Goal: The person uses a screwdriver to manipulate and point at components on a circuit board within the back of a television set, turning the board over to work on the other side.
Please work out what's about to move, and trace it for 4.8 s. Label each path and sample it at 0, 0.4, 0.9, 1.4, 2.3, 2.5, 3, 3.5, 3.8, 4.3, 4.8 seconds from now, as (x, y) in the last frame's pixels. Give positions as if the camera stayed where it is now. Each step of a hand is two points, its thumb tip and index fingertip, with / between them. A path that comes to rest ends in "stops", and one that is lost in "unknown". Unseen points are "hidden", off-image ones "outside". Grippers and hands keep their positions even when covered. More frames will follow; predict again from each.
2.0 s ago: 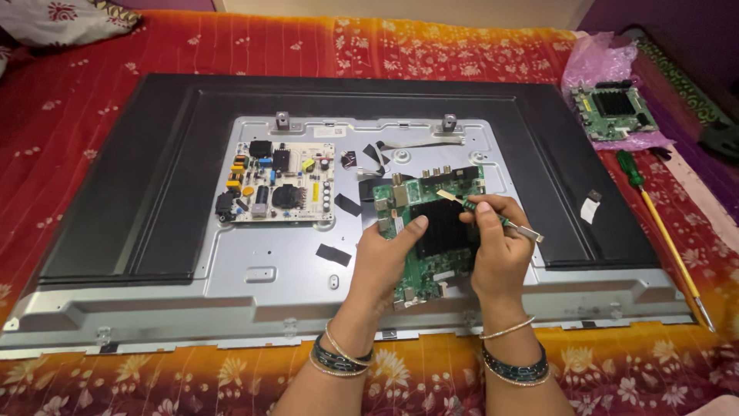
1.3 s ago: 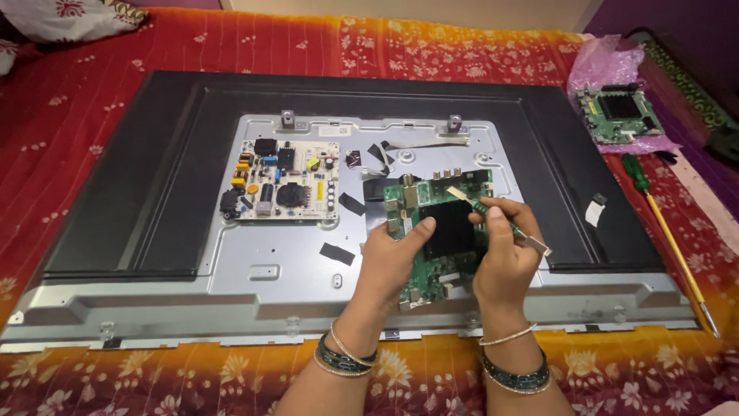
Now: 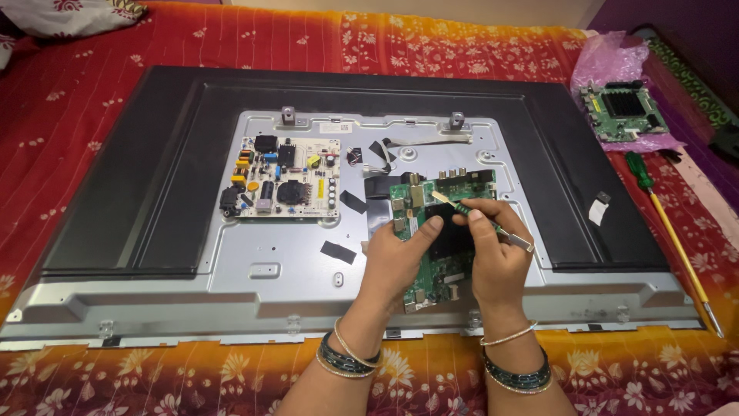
green circuit board with black heatsink: (448, 238) (451, 238) (450, 240) (451, 240) (449, 239) (450, 238) (449, 238) (442, 230) (431, 224) stops
green-handled double-ended flat screwdriver tool: (482, 221) (484, 215) (481, 217) (481, 220) (471, 222) (469, 222) (472, 230) (472, 233) (450, 238) (434, 234) (434, 240)
left hand: (436, 220)/(437, 218) (437, 222)/(436, 220) (440, 224)/(436, 225) (442, 226)/(436, 226) (401, 203)/(419, 226) (400, 204)/(420, 224) (399, 205)/(420, 226) (380, 195)/(417, 197) (369, 194)/(403, 189) (371, 195)/(410, 189) (369, 196)/(411, 191)
right hand: (476, 214)/(465, 205) (480, 211)/(470, 201) (477, 212)/(467, 203) (476, 214)/(465, 205) (453, 219)/(460, 209) (454, 219)/(460, 211) (461, 222)/(459, 219) (466, 225)/(461, 222) (441, 233)/(439, 228) (425, 232)/(425, 222) (427, 235)/(425, 231)

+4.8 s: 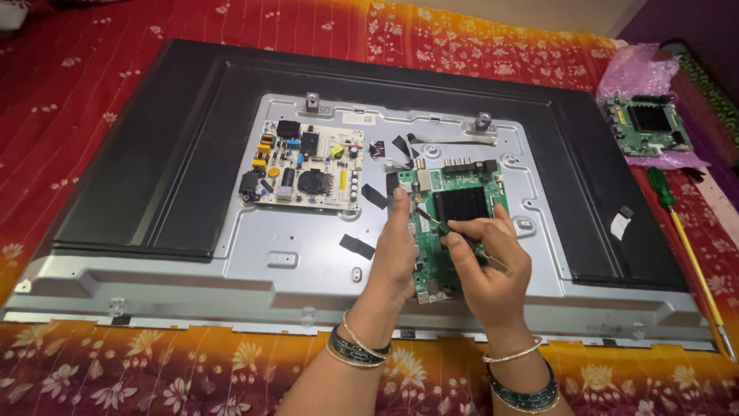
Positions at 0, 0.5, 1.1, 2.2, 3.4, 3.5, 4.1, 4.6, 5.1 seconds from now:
green-handled double-ended flat screwdriver tool: (461, 240) (463, 244) (463, 250) (466, 252) (469, 259) (469, 260) (473, 252) (487, 251) (491, 247)
right hand: (454, 234)/(452, 230) (458, 237)/(454, 236) (460, 242)/(455, 243) (459, 246)/(454, 246) (455, 250)/(443, 245) (449, 252)/(440, 245) (444, 244)/(446, 231) (458, 239)/(457, 233) (462, 235)/(458, 234)

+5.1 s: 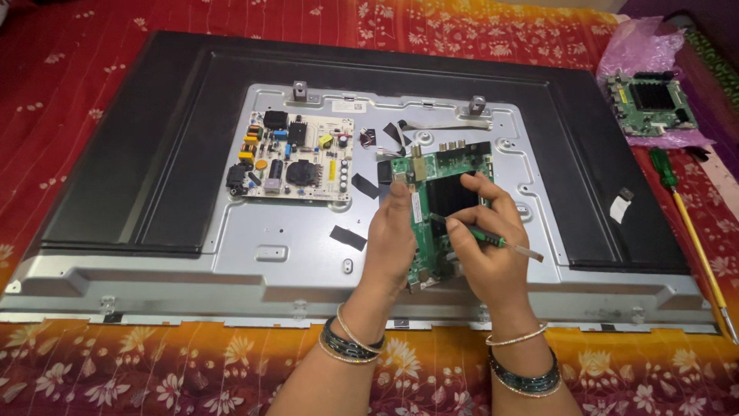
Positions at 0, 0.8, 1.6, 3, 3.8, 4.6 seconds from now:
green-handled double-ended flat screwdriver tool: (484, 235) (485, 238) (480, 238) (480, 236) (477, 239) (466, 240)
left hand: (394, 185)/(428, 191) (402, 190)/(428, 201) (401, 191)/(425, 199) (404, 190)/(429, 201) (377, 180)/(405, 175) (379, 182)/(407, 177)
right hand: (454, 223)/(451, 222) (455, 226)/(452, 225) (452, 228)/(449, 226) (451, 224)/(448, 222) (442, 229)/(443, 216) (433, 234)/(433, 218)

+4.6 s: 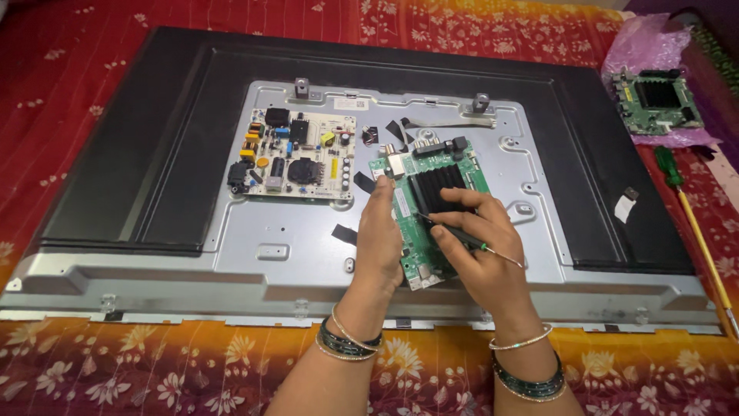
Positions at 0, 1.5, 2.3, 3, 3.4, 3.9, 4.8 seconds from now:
green-handled double-ended flat screwdriver tool: (469, 239) (469, 239) (471, 242) (480, 238) (482, 237) (486, 241) (483, 244)
left hand: (381, 180)/(409, 174) (379, 181)/(410, 175) (404, 186)/(413, 180) (391, 182)/(415, 180) stops
right hand: (436, 232)/(436, 216) (436, 233)/(433, 220) (436, 235)/(435, 221) (446, 232)/(441, 222) (449, 229)/(444, 221) (452, 233)/(449, 233) (450, 237)/(447, 237)

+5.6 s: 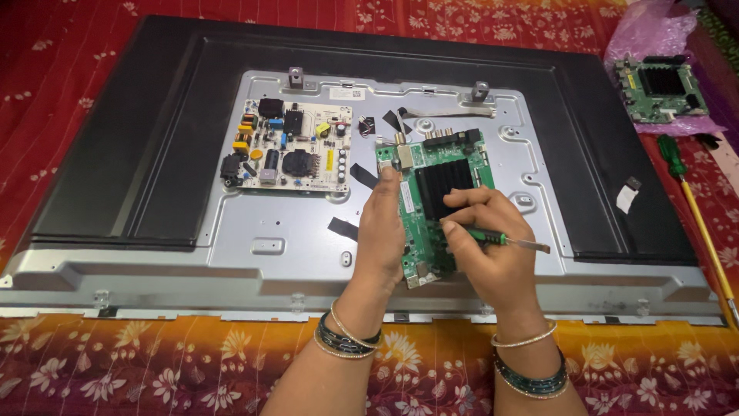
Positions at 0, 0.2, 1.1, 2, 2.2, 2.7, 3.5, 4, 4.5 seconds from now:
green circuit board with black heatsink: (441, 203) (441, 203) (440, 204) (439, 202) (439, 199) (438, 188) (444, 179) (443, 185) (445, 191)
left hand: (384, 171)/(416, 170) (385, 171)/(415, 169) (384, 172)/(406, 170) (385, 170)/(417, 172) (405, 176)/(414, 169) (407, 180)/(415, 168) (387, 175)/(417, 167) stops

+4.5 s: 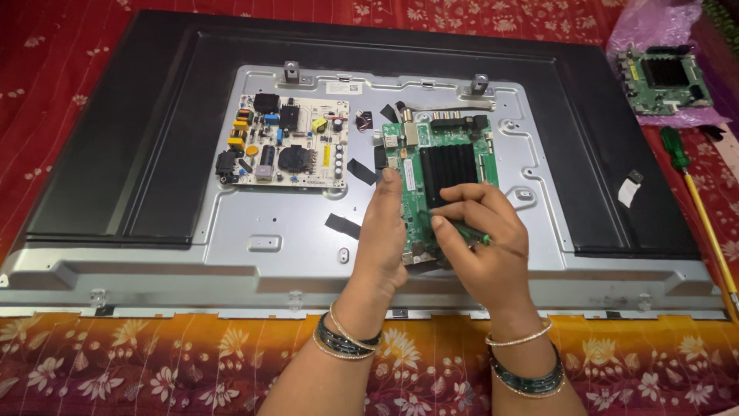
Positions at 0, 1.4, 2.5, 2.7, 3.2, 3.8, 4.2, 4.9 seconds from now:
green-handled double-ended flat screwdriver tool: (472, 232) (495, 214) (490, 198) (488, 196) (487, 198) (483, 199) (480, 201) (475, 200)
left hand: (385, 170)/(414, 165) (401, 172)/(420, 172) (435, 190)/(430, 175) (435, 191)/(429, 173) (429, 187)/(427, 173) (427, 185)/(428, 175) (423, 182)/(427, 173) (421, 183)/(429, 182)
right hand: (439, 222)/(439, 212) (482, 216)/(466, 212) (482, 197)/(482, 184) (481, 197)/(490, 181) (481, 200)/(501, 190) (477, 199)/(496, 192) (473, 203)/(493, 195) (467, 201)/(485, 190)

